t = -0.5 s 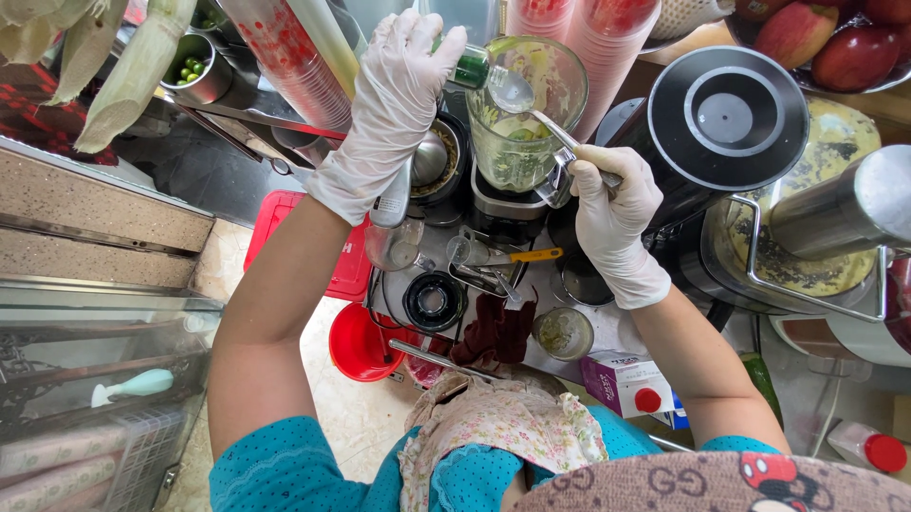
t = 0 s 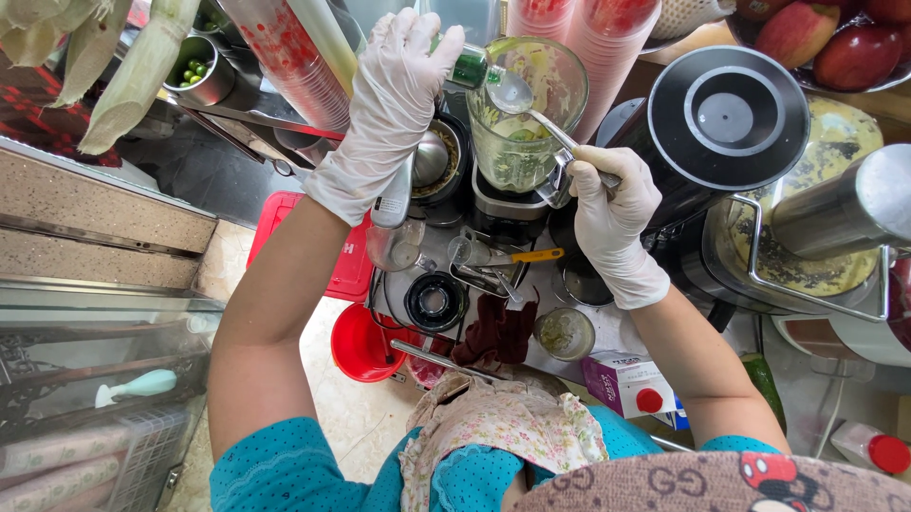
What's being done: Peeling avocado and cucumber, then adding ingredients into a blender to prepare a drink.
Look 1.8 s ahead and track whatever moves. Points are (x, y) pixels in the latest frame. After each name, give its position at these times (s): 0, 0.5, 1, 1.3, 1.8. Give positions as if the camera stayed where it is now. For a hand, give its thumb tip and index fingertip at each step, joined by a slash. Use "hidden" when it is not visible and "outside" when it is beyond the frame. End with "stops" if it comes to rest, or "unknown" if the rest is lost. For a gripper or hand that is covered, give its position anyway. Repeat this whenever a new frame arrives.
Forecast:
small glass bottle of green liquid: (458, 64) (462, 63) (488, 132) (500, 273) (548, 356)
small white bottle cap: hidden hidden hidden (554, 252) (584, 353)
left hand: (440, 60)/(456, 27) (441, 68)/(457, 29) (485, 178)/(478, 126) (499, 303)/(503, 254) (540, 385)/(560, 343)
right hand: (573, 160)/(580, 153) (574, 161)/(582, 154) (588, 142)/(604, 116) (548, 270)/(526, 241) (589, 365)/(586, 346)

